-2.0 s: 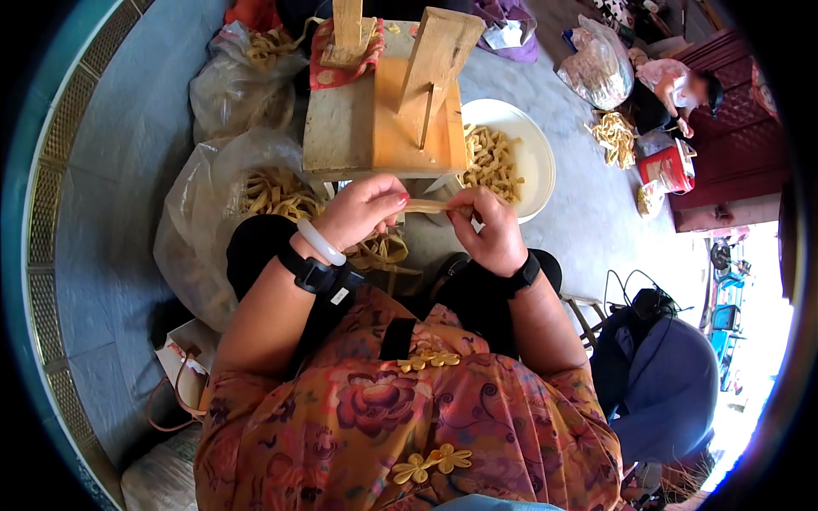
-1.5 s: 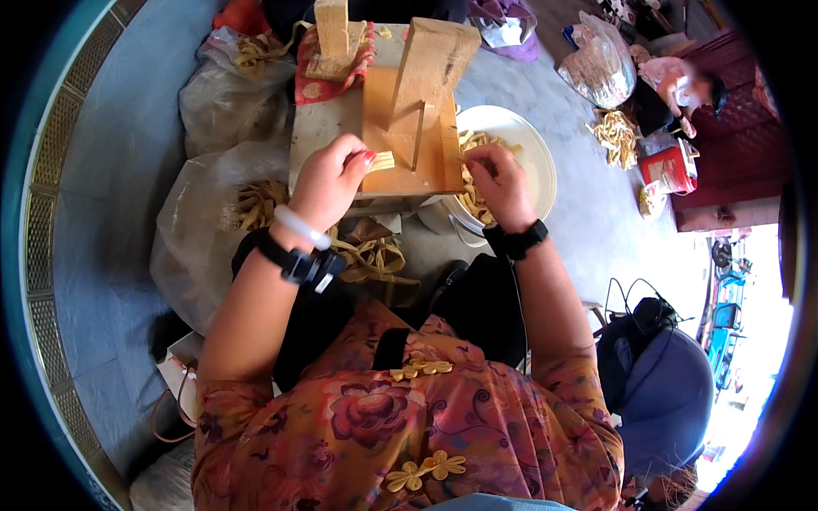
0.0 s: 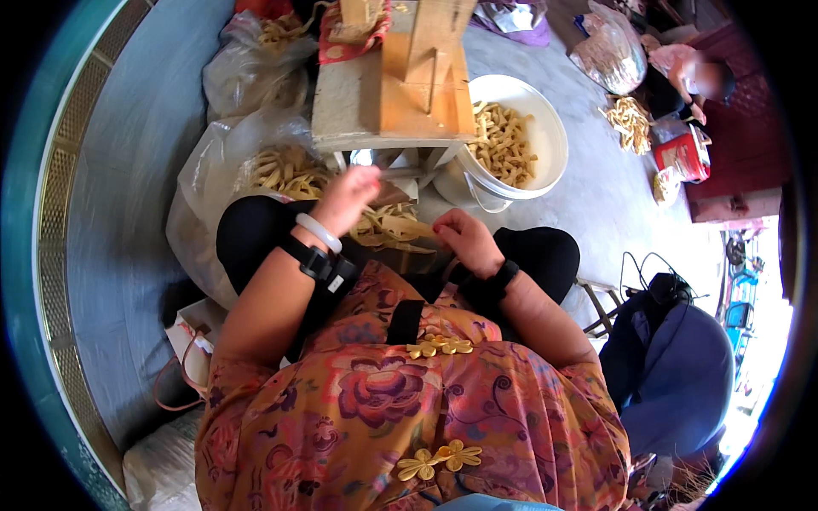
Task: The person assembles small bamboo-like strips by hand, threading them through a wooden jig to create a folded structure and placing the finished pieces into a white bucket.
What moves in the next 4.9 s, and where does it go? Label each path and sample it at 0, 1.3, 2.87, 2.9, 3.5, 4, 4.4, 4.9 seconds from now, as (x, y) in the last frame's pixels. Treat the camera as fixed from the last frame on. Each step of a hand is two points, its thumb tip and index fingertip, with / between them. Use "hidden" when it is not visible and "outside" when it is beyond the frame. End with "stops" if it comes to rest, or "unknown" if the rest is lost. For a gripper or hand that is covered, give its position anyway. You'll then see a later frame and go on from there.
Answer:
long pale yellow strip: (399, 226) (389, 171) (440, 192) (442, 181) (427, 210) (422, 191) (424, 190) (418, 194)
left hand: (375, 185)/(379, 174) (361, 154)/(375, 192) (409, 199)/(414, 203) (400, 190)/(405, 195) (426, 212)/(430, 206) (419, 192)/(421, 180) (417, 177)/(420, 174) (413, 152)/(415, 152)
right hand: (438, 230)/(437, 226) (420, 178)/(411, 184) (483, 198)/(478, 183) (494, 184)/(490, 169) (440, 196)/(446, 190) (435, 187)/(434, 169) (429, 203)/(433, 207) (435, 213)/(445, 200)

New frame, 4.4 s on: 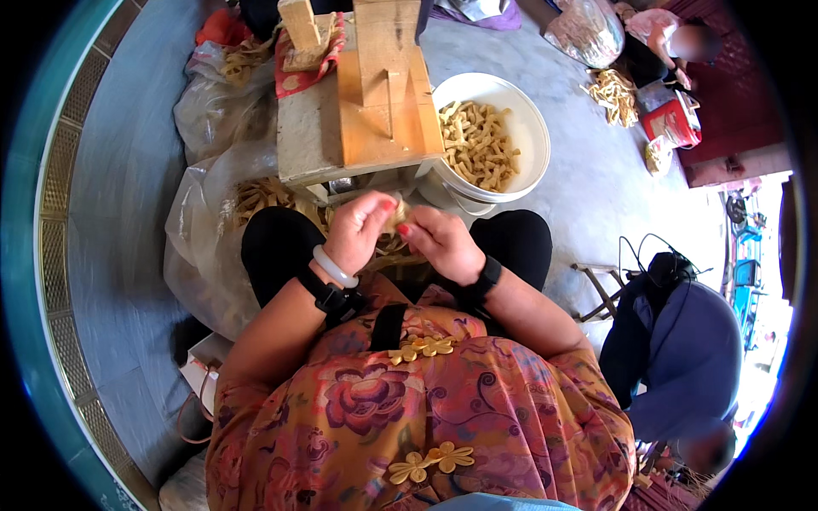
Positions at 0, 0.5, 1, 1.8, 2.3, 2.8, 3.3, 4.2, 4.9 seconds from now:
long pale yellow strip: (396, 217) (389, 225) (391, 151) (403, 205) (408, 276) (410, 227) (392, 233) (382, 121) (409, 212)
left hand: (388, 205)/(391, 201) (378, 182)/(381, 181) (369, 148)/(370, 160) (371, 229)/(376, 229) (408, 264)/(416, 262) (403, 226)/(404, 210) (380, 200)/(388, 200) (365, 123)/(361, 133) (381, 227)/(379, 241)
right hand: (403, 231)/(409, 232) (409, 242)/(416, 230) (430, 155)/(428, 147) (451, 199)/(447, 185) (416, 254)/(417, 246) (428, 236)/(418, 209) (409, 241)/(415, 247) (422, 122)/(421, 115) (452, 204)/(446, 195)

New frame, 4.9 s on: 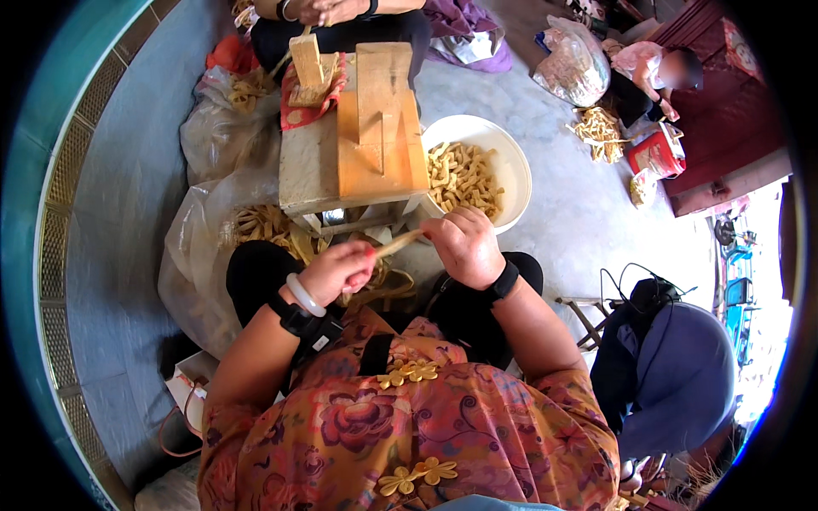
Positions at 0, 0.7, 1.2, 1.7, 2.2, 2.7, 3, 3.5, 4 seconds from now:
long pale yellow strip: (396, 243) (400, 261) (403, 273) (390, 246) (379, 271) (381, 230) (375, 154) (392, 254) hidden
left hand: (371, 255)/(368, 268) (395, 285)/(406, 275) (398, 270)/(403, 258) (382, 249)/(389, 242) (356, 230)/(358, 230) (362, 224)/(357, 235) (356, 148)/(349, 157) (378, 260)/(376, 267) (382, 281)/(398, 267)
right hand: (436, 236)/(430, 227) (401, 285)/(400, 279) (409, 262)/(400, 256) (395, 260)/(398, 255) (396, 261)/(403, 258) (416, 236)/(413, 228) (411, 158)/(408, 151) (418, 255)/(413, 245) (402, 291)/(401, 282)

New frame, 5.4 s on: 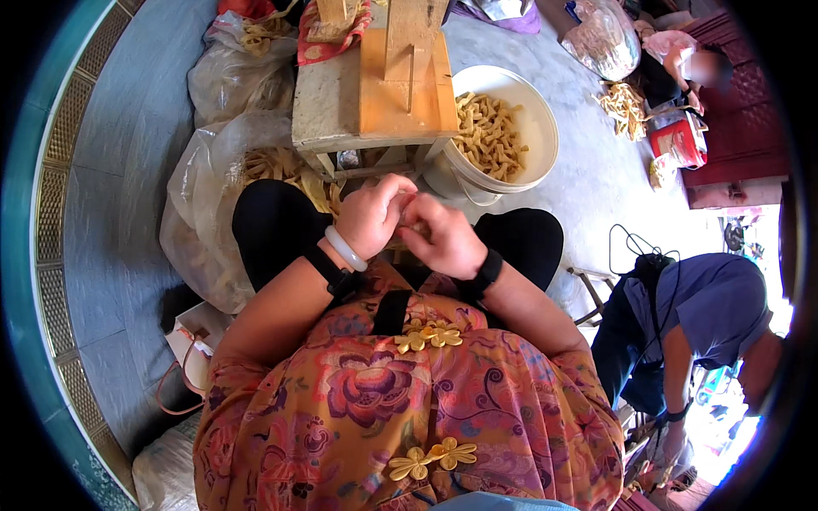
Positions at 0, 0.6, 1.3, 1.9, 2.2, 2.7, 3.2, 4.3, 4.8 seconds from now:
long pale yellow strip: hidden (408, 123) (415, 203) (422, 200) (420, 241) (419, 208) (410, 210) (403, 88) (412, 160)
left hand: (403, 193)/(404, 189) (384, 125)/(385, 134) (393, 214)/(394, 219) (425, 201)/(437, 190) (412, 243)/(421, 238) (419, 211)/(419, 197) (405, 193)/(408, 192) (382, 81)/(372, 86) (392, 167)/(395, 174)
right hand: (406, 230)/(412, 220) (444, 125)/(442, 117) (457, 207)/(454, 200) (431, 272)/(421, 254) (434, 226)/(436, 222) (428, 219)/(430, 193) (423, 217)/(425, 232) (438, 99)/(438, 92) (471, 176)/(450, 160)

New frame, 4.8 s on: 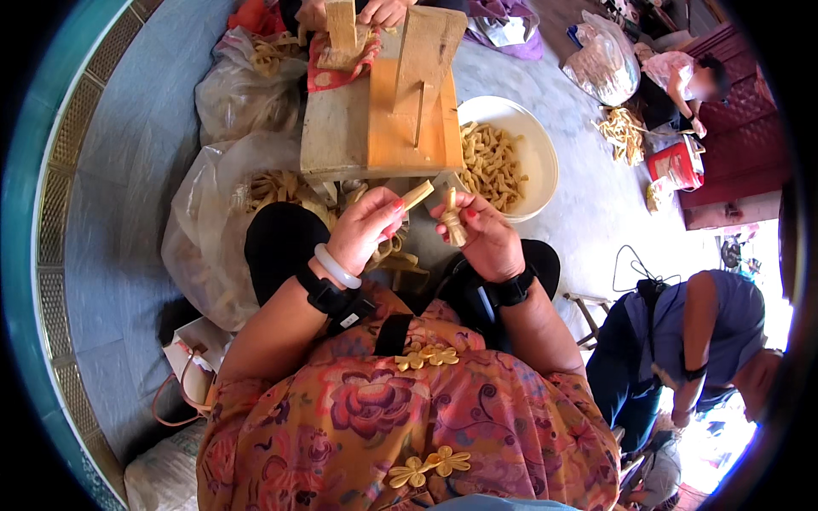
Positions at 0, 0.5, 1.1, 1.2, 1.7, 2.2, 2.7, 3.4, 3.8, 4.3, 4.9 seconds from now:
long pale yellow strip: (415, 195) (423, 242) (420, 245) (419, 242) (417, 248) (415, 266) (445, 239) (416, 251) (417, 248) (415, 241) (411, 205)
small knotted yellow piece: (452, 220) (434, 270) (429, 267) (429, 266) hidden hidden hidden hidden hidden hidden hidden
left hand: (396, 201)/(398, 209) (430, 257)/(426, 250) (432, 258)/(436, 248) (429, 256)/(434, 248) (415, 256)/(412, 252) (404, 261)/(409, 268) (415, 257)/(443, 240) (415, 249)/(420, 241) (415, 254)/(419, 248) (400, 207)/(402, 203) (390, 197)/(386, 208)
right hand: (472, 212)/(452, 196) (449, 269)/(426, 267) (424, 287)/(436, 273) (429, 285)/(440, 273) (454, 259)/(449, 237) (436, 266)/(432, 255) (440, 279)/(441, 270) (429, 259)/(426, 241) (426, 264)/(426, 248) (446, 247)/(439, 253) (449, 212)/(448, 205)

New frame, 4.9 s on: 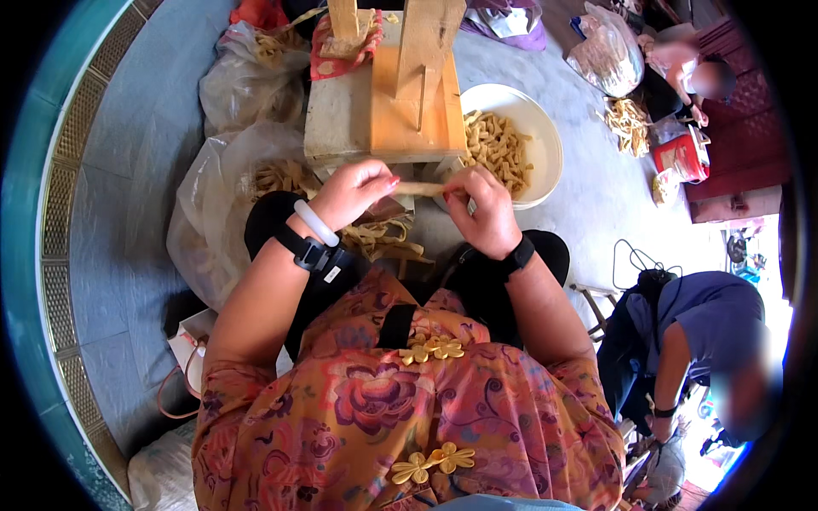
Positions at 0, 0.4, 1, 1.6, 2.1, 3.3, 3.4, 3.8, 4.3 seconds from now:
long pale yellow strip: (417, 189) (406, 162) (437, 225) (463, 237) (480, 246) (420, 234) (409, 223) (421, 156) (408, 185)
left hand: (396, 182)/(391, 193) (391, 165)/(386, 168) (405, 231)/(402, 243) (449, 286)/(455, 278) (478, 253)/(487, 240) (410, 196)/(414, 192) (406, 191)/(409, 185) (399, 150)/(396, 160) (416, 188)/(412, 169)
right hand: (455, 196)/(454, 189) (491, 144)/(496, 125) (474, 234)/(473, 223) (459, 282)/(466, 279) (484, 252)/(483, 232) (424, 246)/(434, 227) (427, 240)/(435, 231) (452, 164)/(452, 156) (469, 184)/(465, 161)

